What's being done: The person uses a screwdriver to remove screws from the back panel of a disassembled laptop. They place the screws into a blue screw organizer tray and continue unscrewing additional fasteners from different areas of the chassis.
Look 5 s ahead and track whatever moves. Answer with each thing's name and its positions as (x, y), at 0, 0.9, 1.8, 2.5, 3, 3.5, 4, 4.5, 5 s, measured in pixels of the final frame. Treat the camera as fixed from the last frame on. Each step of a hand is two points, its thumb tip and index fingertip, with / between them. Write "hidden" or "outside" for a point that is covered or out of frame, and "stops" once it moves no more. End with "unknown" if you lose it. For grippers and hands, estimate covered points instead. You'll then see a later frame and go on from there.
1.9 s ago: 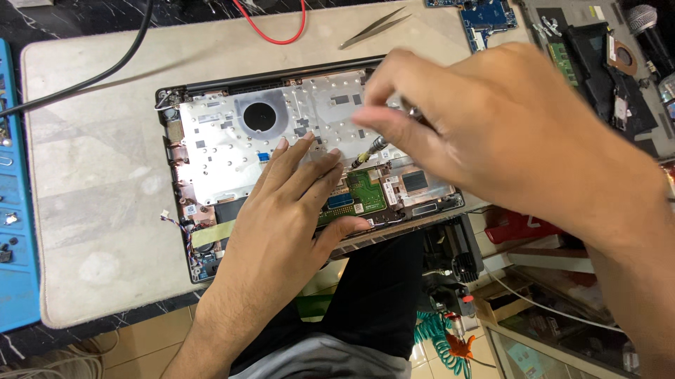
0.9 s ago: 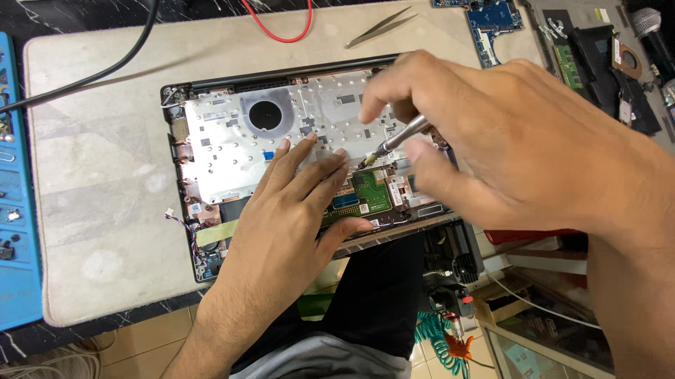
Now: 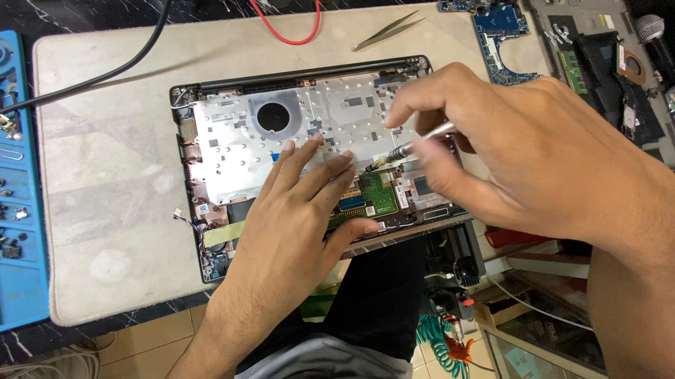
silver precision screwdriver: (413, 145) (440, 133) (203, 142) (256, 137) (263, 143) (430, 140) (500, 154) (496, 159) (444, 145)
left hand: (379, 223)/(356, 167) (305, 170)/(308, 168) outside outside outside/(6, 210) (276, 214)/(269, 182) (410, 218)/(384, 173) stops
right hand: (420, 152)/(405, 112) (461, 110)/(485, 78) (213, 114)/(247, 98) (276, 112)/(304, 99) (287, 119)/(314, 108) (476, 117)/(483, 102) (546, 144)/(552, 135) (540, 147)/(544, 143) (435, 116)/(471, 121)

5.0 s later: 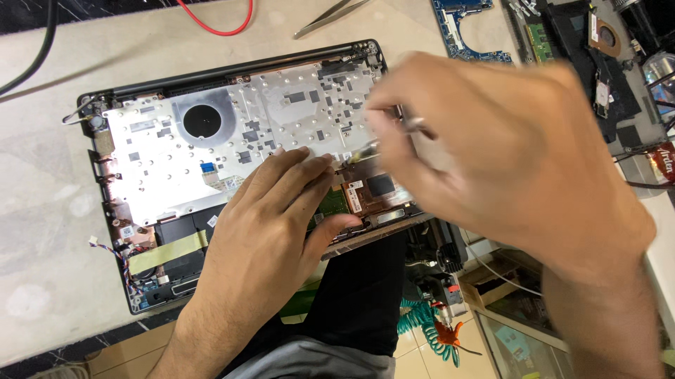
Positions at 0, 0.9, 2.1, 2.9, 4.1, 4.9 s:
silver precision screwdriver: (380, 143) (375, 124) (382, 115) (396, 126) (443, 127) (143, 168)
left hand: (359, 222)/(331, 173) (356, 223)/(329, 174) (354, 223)/(327, 171) (353, 222)/(328, 172) (301, 194)/(289, 167) outside
right hand: (367, 111)/(407, 115) (381, 96)/(342, 72) (361, 113)/(349, 86) (382, 126)/(370, 103) (474, 91)/(504, 78) (134, 129)/(177, 111)

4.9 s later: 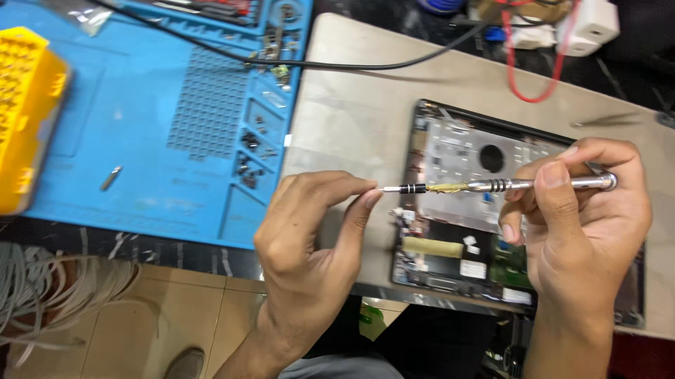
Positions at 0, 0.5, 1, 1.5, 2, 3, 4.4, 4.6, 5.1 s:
silver precision screwdriver: (498, 185) (452, 165) (499, 176) outside outside outside outside outside outside
left hand: (375, 190)/(371, 189) (257, 157)/(257, 154) (262, 152)/(270, 146) (544, 245)/(566, 250) (657, 307)/(657, 259) (653, 313)/(645, 260) (642, 304)/(648, 254) (645, 301)/(651, 254) (612, 272)/(631, 242)
right hand: (551, 166)/(574, 165) (494, 146)/(519, 145) (553, 158)/(578, 158) outside outside outside outside outside outside

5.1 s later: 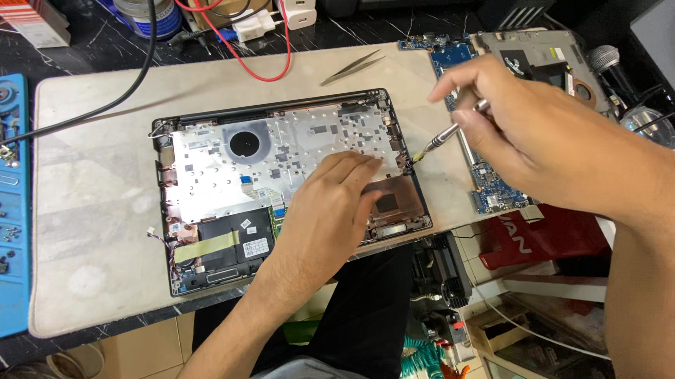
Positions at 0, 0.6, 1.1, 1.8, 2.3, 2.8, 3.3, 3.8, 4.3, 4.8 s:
silver precision screwdriver: (449, 132) (447, 134) (450, 137) (454, 140) (452, 138) (468, 149) (477, 146) (494, 154) (492, 158) (221, 166)
left hand: (378, 195)/(380, 163) (378, 184)/(374, 167) (358, 192)/(367, 179) (387, 184)/(382, 175) (392, 181)/(395, 170) (388, 178)/(400, 175) (370, 169)/(386, 164) (393, 190)/(398, 184) (369, 170)/(371, 168) (65, 212)/(55, 208)
right hand: (462, 115)/(441, 99) (464, 122)/(439, 98) (453, 100)/(444, 96) (459, 108)/(452, 106) (464, 133)/(443, 100) (490, 138)/(472, 115) (513, 132)/(512, 111) (530, 141)/(530, 126) (548, 144)/(552, 136) (249, 157)/(261, 151)

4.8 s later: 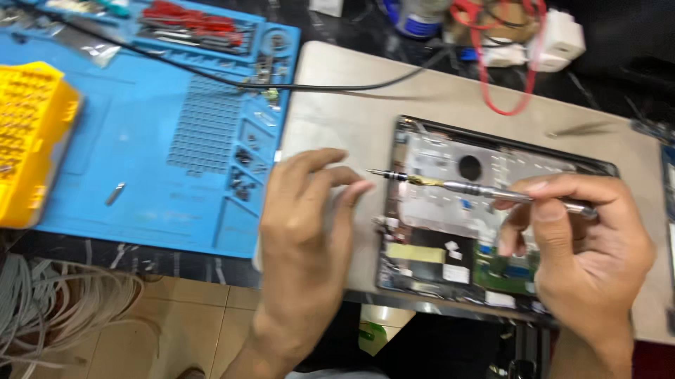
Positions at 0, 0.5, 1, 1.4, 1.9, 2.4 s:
silver precision screwdriver: (483, 191) (385, 165) (401, 169) (496, 203) outside outside
left hand: (360, 185)/(354, 179) (244, 167)/(245, 169) (234, 165)/(245, 153) (393, 195)/(400, 175) (614, 260)/(636, 240) (618, 264)/(618, 232)
right hand: (544, 201)/(541, 195) (432, 163)/(436, 162) (451, 168)/(459, 164) (579, 216)/(560, 206) outside outside

